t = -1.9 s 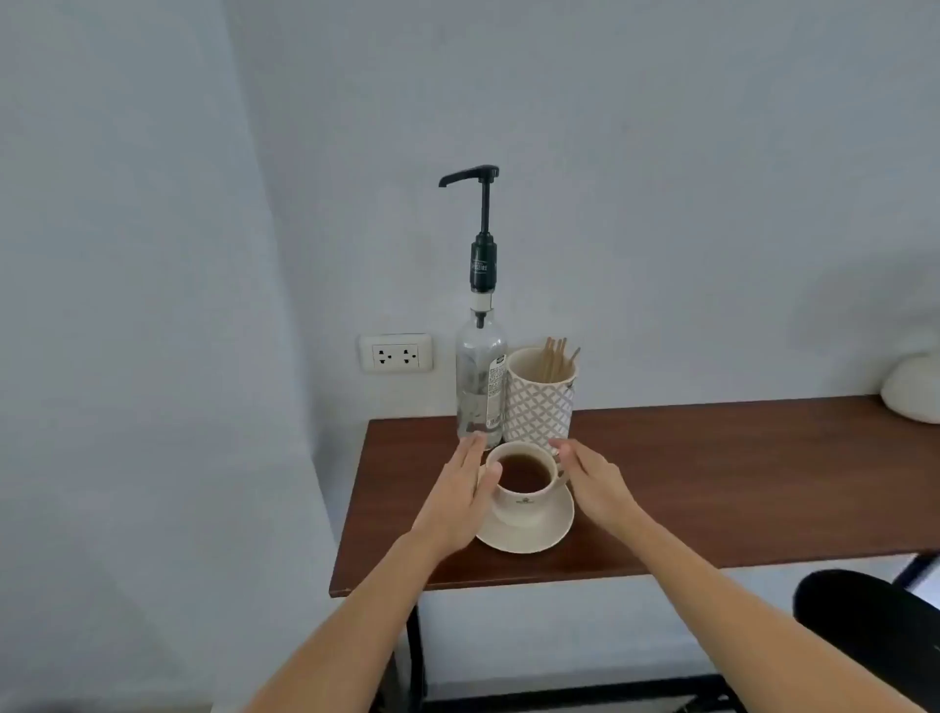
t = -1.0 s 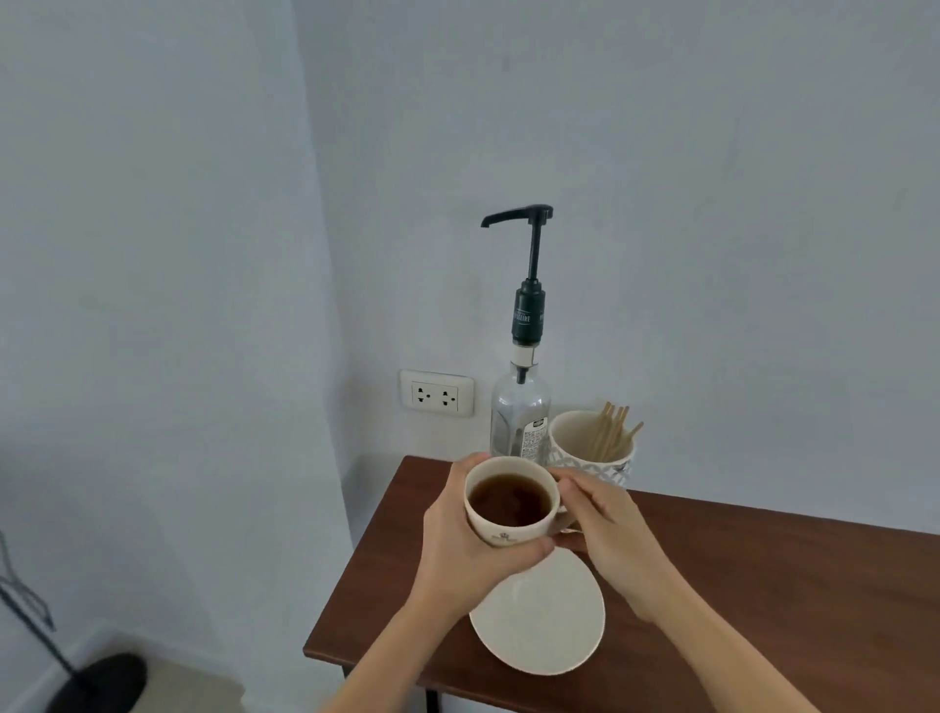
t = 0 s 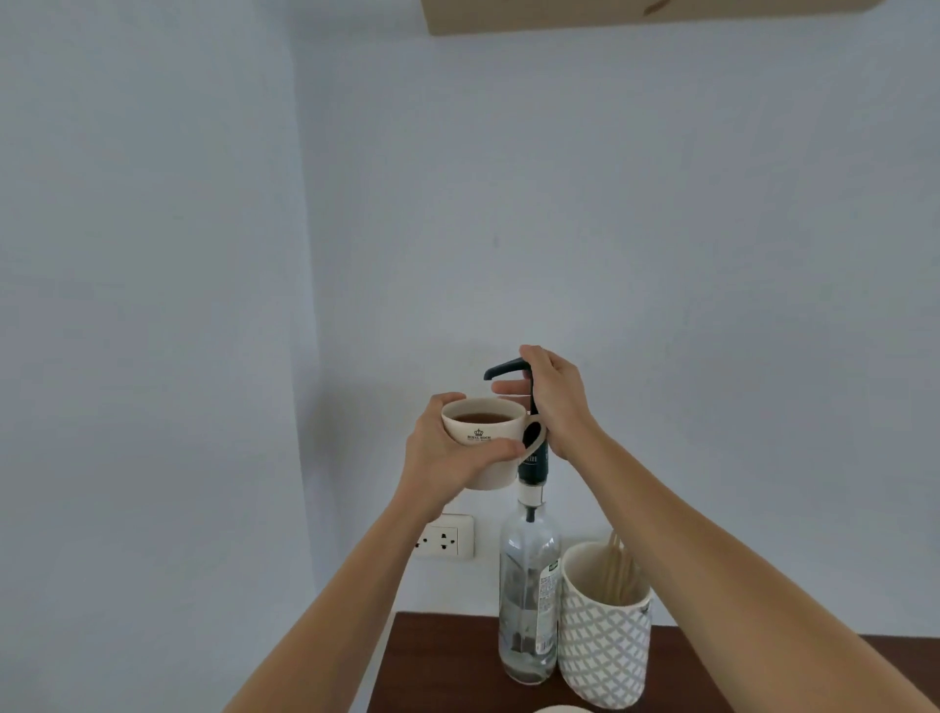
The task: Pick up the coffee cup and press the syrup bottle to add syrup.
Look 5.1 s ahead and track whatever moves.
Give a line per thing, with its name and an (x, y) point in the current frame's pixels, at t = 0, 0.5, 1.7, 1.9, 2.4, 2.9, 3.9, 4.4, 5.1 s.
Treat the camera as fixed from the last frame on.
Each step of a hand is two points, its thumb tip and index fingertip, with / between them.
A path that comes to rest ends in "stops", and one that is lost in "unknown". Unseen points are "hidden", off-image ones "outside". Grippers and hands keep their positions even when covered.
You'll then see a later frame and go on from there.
white coffee cup: (485, 440) (484, 434) (486, 436) (484, 435) (484, 436) (484, 438) (483, 442) (504, 496) (570, 712)
left hand: (527, 446)/(475, 399) (522, 442)/(476, 397) (523, 442)/(477, 400) (524, 438)/(478, 397) (524, 442)/(478, 399) (522, 442)/(478, 401) (524, 443)/(476, 404) (548, 515)/(494, 451) outside/(561, 661)
right hand: (522, 352)/(513, 369) (529, 360)/(517, 378) (523, 351)/(516, 370) (526, 357)/(515, 372) (526, 363)/(516, 378) (526, 367)/(516, 384) (526, 335)/(519, 369) (562, 448)/(528, 462) (622, 672)/(586, 660)

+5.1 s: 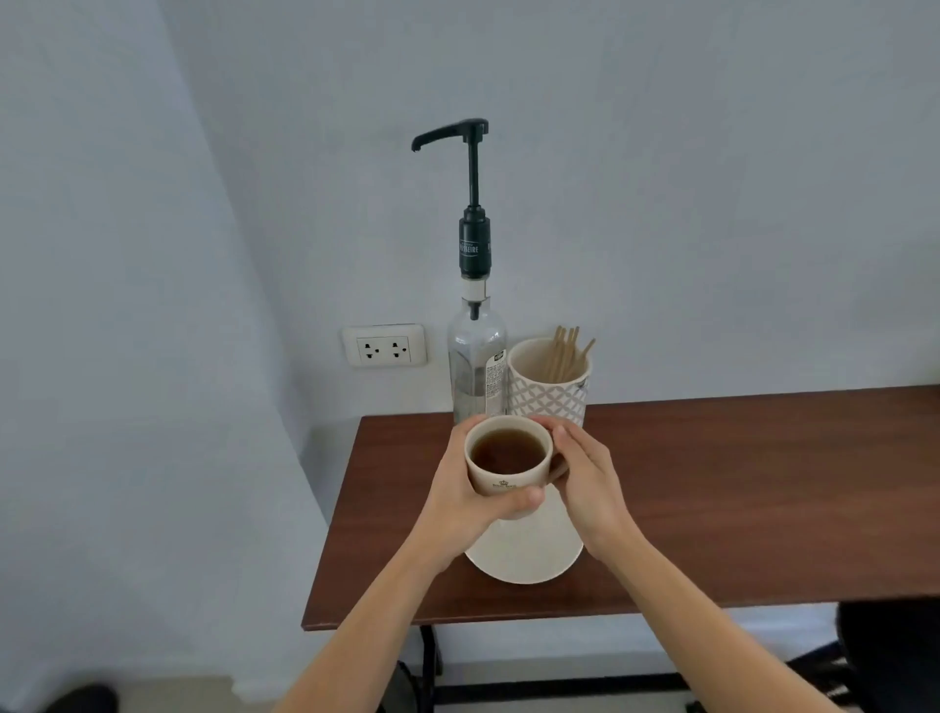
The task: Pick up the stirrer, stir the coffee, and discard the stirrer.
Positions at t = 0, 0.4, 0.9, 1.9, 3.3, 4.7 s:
white coffee cup: (508, 460) (518, 491) stops
wooden stirrer: hidden hidden hidden (559, 352) (519, 436) (525, 460)
left hand: (534, 500)/(502, 426) (552, 537)/(509, 456) (561, 541)/(515, 446) (552, 527)/(511, 447) stops
right hand: (556, 430)/(525, 424) (565, 470)/(536, 459) (566, 475)/(539, 463) (558, 327)/(572, 335) (520, 409)/(524, 414) (528, 418)/(523, 418)

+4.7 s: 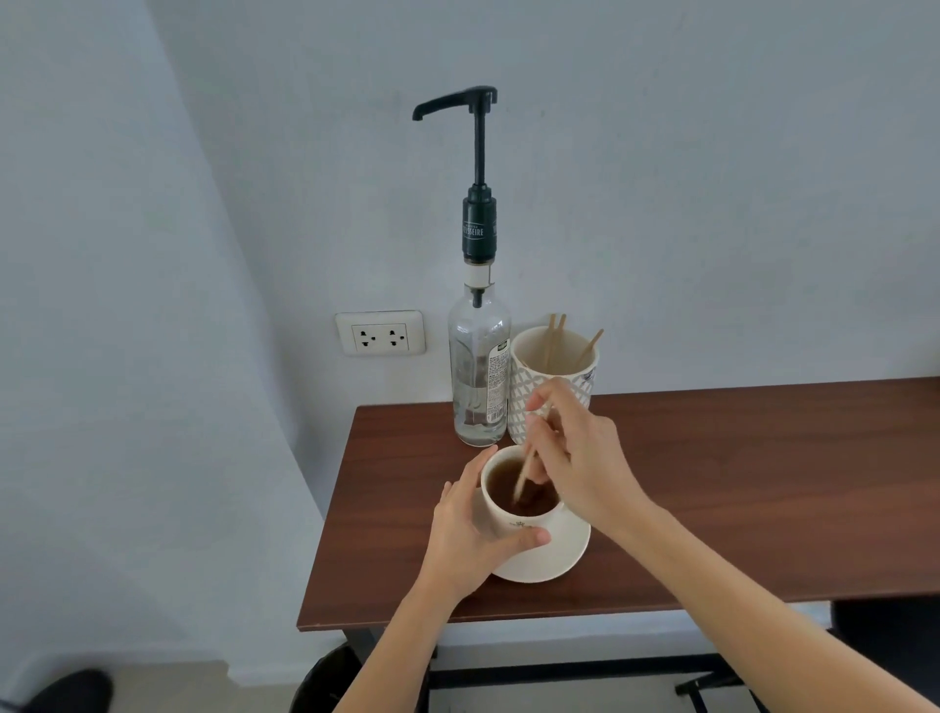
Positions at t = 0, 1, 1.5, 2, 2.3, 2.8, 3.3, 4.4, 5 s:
wooden stirrer: (532, 457) (529, 449) (529, 445) (558, 423) (601, 411) (609, 423) (634, 392) (255, 658) hidden
left hand: (558, 526)/(511, 447) (558, 529)/(514, 444) (559, 528)/(517, 445) (557, 532)/(516, 447) (558, 532)/(513, 447) (555, 529)/(512, 447) (381, 470)/(357, 433) (225, 455)/(184, 452) (260, 454)/(216, 425)
right hand: (535, 412)/(530, 413) (538, 406)/(535, 409) (537, 401)/(534, 405) (579, 376)/(579, 376) (625, 375)/(625, 377) (633, 382)/(637, 384) (669, 379)/(677, 386) (302, 619)/(322, 595) (304, 540)/(301, 529)

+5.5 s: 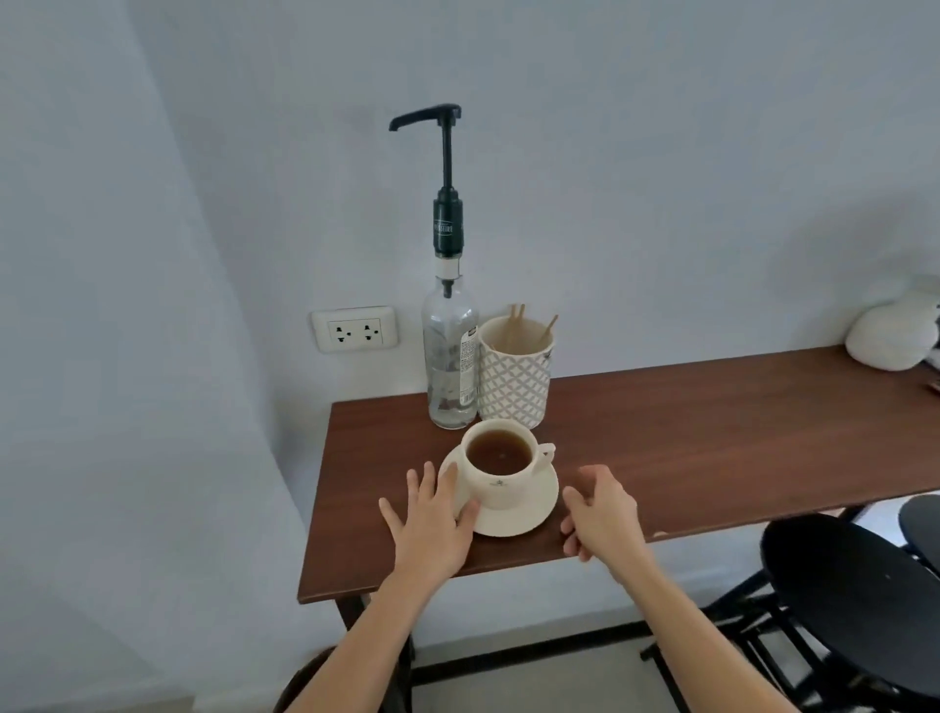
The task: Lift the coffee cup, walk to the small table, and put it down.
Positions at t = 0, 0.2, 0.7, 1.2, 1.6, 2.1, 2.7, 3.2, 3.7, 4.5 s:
white coffee cup: (499, 462) (499, 462) (509, 504) (509, 553) outside hidden hidden hidden hidden hidden
white saucer: (499, 488) (499, 492) (509, 534) (511, 582) outside hidden hidden hidden hidden hidden
left hand: (471, 491)/(451, 455) (474, 495)/(459, 460) (475, 531)/(473, 488) (471, 600)/(450, 531) outside unknown
right hand: (574, 491)/(580, 471) (549, 490)/(551, 468) (543, 550)/(553, 509) (548, 606)/(556, 544) outside/(457, 658) unknown

